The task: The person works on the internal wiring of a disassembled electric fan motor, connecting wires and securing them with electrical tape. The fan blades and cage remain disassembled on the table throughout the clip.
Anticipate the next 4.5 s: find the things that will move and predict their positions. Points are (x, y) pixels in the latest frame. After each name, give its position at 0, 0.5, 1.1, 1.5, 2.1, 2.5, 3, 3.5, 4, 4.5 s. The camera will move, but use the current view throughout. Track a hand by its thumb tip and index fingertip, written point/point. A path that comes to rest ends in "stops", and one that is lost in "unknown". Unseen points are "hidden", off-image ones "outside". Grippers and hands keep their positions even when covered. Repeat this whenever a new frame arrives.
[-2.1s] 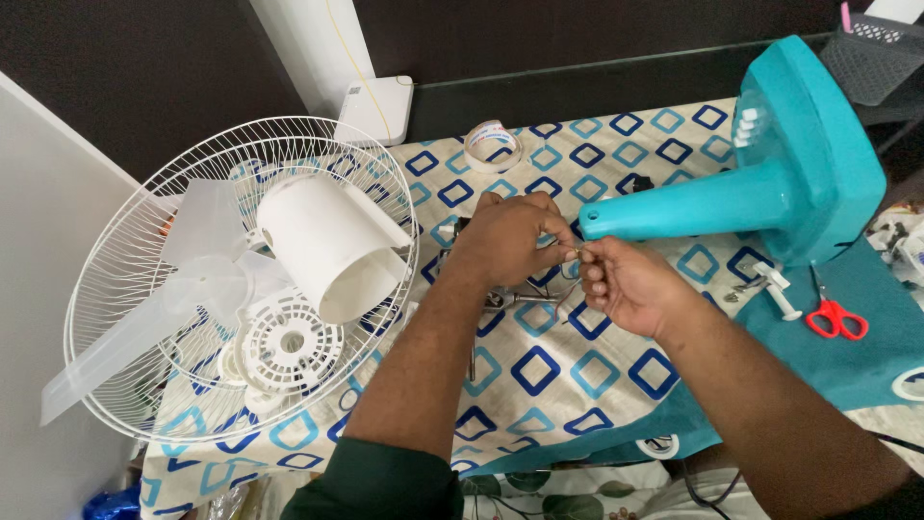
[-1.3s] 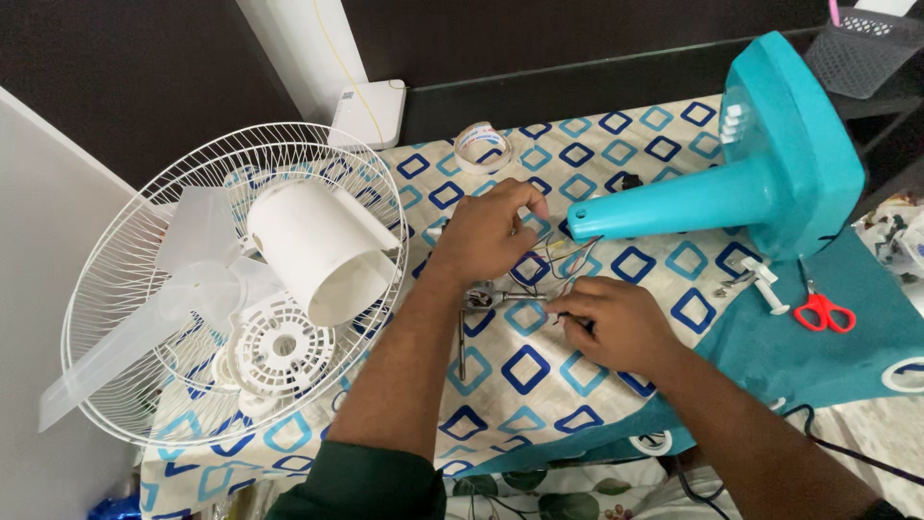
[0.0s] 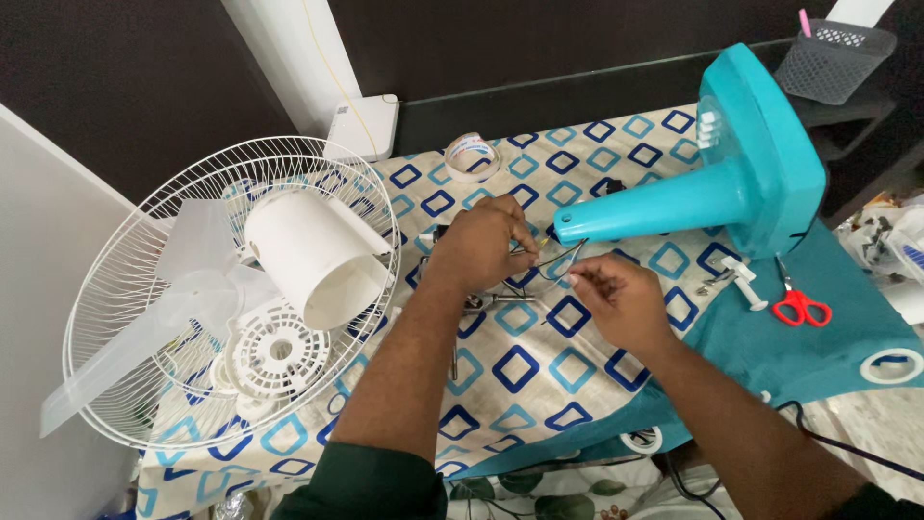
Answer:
right hand: (572, 280)/(571, 273) (545, 266)/(547, 257) (543, 262)/(544, 263) (555, 261)/(562, 239) (555, 260)/(552, 248) (550, 262)/(556, 258) (547, 257)/(555, 266) (555, 263)/(561, 247) (544, 259)/(556, 263) (565, 259)/(570, 252)

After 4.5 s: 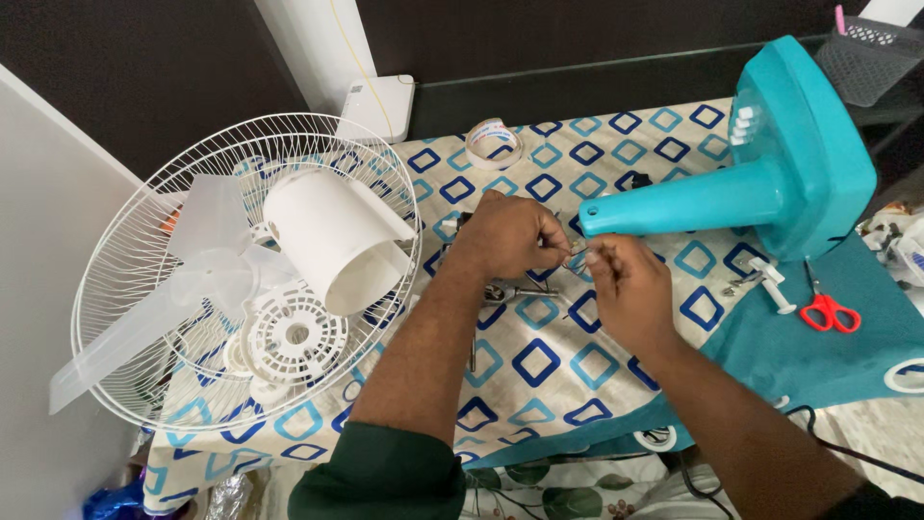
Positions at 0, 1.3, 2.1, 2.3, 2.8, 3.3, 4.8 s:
grey metal fan motor: (492, 289) (492, 289) (492, 289) (492, 289) (492, 289) (492, 289) (486, 271)
bundle of thin motor wires: (575, 251) (568, 256) (567, 254) (567, 250) (573, 260) (579, 274) (579, 274)
left hand: (560, 267)/(556, 264) (559, 267)/(554, 267) (560, 265)/(553, 263) (558, 264)/(554, 258) (551, 250)/(563, 225) (530, 208)/(533, 200) (541, 345)/(529, 304)
right hand: (589, 253)/(594, 247) (577, 243)/(576, 254) (571, 251)/(579, 253) (566, 248)/(577, 260) (623, 266)/(628, 293) (756, 283)/(809, 277) (773, 244)/(829, 218)

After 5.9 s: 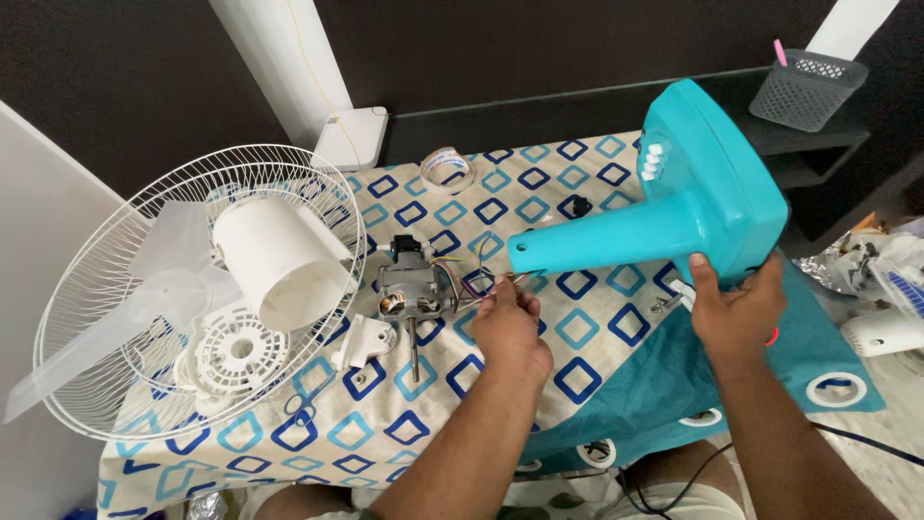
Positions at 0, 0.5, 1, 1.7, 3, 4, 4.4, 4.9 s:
bundle of thin motor wires: (484, 277) (474, 277) (471, 269) (505, 276) (500, 276) (493, 279) (498, 280) (506, 281)
left hand: (500, 277)/(512, 284) (485, 268)/(494, 280) (486, 257)/(493, 269) (500, 313)/(497, 244) (513, 312)/(498, 250) (497, 302)/(493, 282) (498, 288)/(479, 274) (506, 297)/(498, 283)

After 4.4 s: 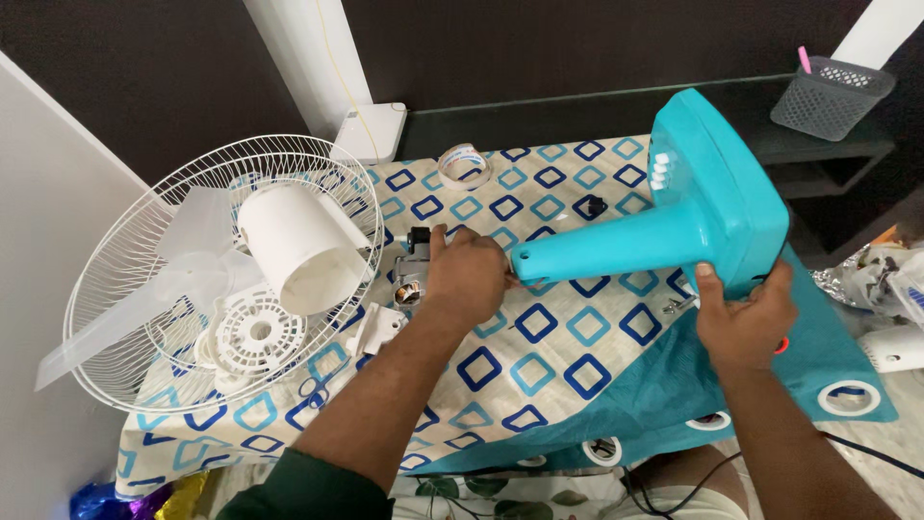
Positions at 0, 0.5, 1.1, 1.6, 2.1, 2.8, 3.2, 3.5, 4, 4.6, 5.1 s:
teal fan base with stand: (683, 221) (685, 222) (680, 226) (673, 229) (666, 228) stops
grey metal fan motor: (411, 270) (411, 270) (416, 277) (434, 266) (420, 276) (420, 276) (420, 276) (420, 276) (420, 276) (415, 274) (434, 273)
bundle of thin motor wires: (511, 277) (520, 278) (512, 274) (478, 281) stops
white cylindrical motor cover: (303, 247) (303, 247) (303, 247) (303, 247) (303, 247) (303, 247) (303, 247) (302, 245) (247, 239) (276, 309) (307, 309)
left hand: (511, 285)/(492, 270) (519, 293)/(511, 280) (540, 293)/(497, 250) (466, 280)/(444, 235) (426, 353)/(408, 329) (365, 409)/(347, 380) (286, 319)/(220, 283) (322, 253)/(230, 253) (188, 276)/(255, 248) (213, 387)/(302, 315) (249, 370)/(305, 319)
right hand: (702, 269)/(756, 254) (706, 268)/(758, 249) (696, 274)/(748, 257) (687, 274)/(740, 261) (690, 288)/(772, 269) (456, 376)/(465, 361) (473, 319)/(472, 331) (461, 335)/(465, 338) (470, 329)/(471, 331) (437, 319)/(426, 338) (450, 303)/(453, 327)

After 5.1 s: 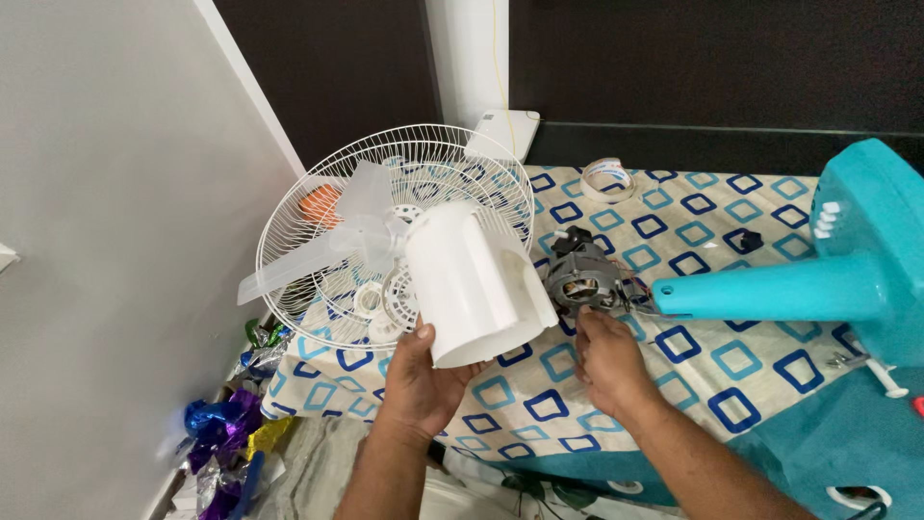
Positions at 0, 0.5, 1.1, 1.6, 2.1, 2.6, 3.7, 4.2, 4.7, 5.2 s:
grey metal fan motor: (585, 276) (632, 278) (623, 291) (601, 282) (597, 290) (597, 286) (590, 288) (606, 291) stops
white cylindrical motor cover: (475, 283) (543, 280) (427, 201) (481, 206) (491, 205) stops
round white perforated plate: (401, 299) (401, 299) (401, 299) (401, 299) (401, 299) (426, 288) (361, 278) (418, 301) stops
left hand: (427, 325)/(460, 293) (542, 316)/(480, 271) (433, 226)/(384, 209) (474, 205)/(431, 204) (340, 233)/(334, 230) (409, 336)/(387, 287) (326, 277)/(323, 276) (429, 267)/(412, 251) (574, 349)/(571, 317) (550, 354)/(551, 331)
right hand: (583, 308)/(583, 332) (632, 333)/(624, 351) (624, 338)/(621, 360) (605, 323)/(601, 344) (602, 334)/(603, 348) (610, 333)/(607, 343) (606, 310)/(616, 296) (806, 351)/(827, 350) (807, 401)/(828, 376) (808, 391)/(835, 369)

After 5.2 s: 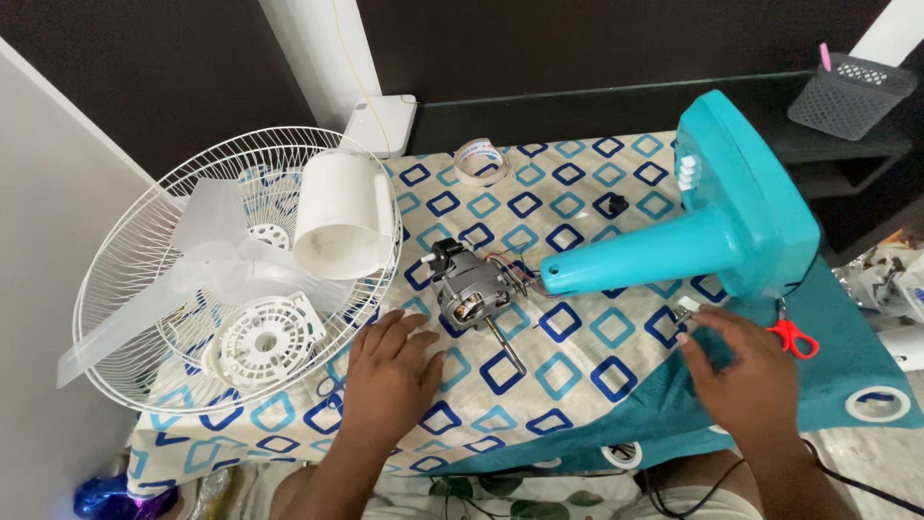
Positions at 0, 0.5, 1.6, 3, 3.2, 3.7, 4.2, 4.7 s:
grey metal fan motor: (472, 285) (472, 285) (460, 280) (484, 304) (481, 306) stops
white plastic pin knob: hidden (697, 351) (388, 368) (429, 340) (431, 334) (434, 331) (429, 313) hidden
left hand: (438, 359)/(434, 335) (429, 381)/(425, 349) (408, 382)/(409, 369) (443, 351)/(454, 365) (443, 351)/(454, 365) (452, 346)/(457, 352) (450, 311)/(433, 274) (430, 278)/(461, 269)
right hand: (681, 341)/(700, 315) (683, 353)/(704, 337) (438, 319)/(486, 229) (504, 350)/(477, 279) (504, 351)/(477, 281) (477, 355)/(474, 283) stops

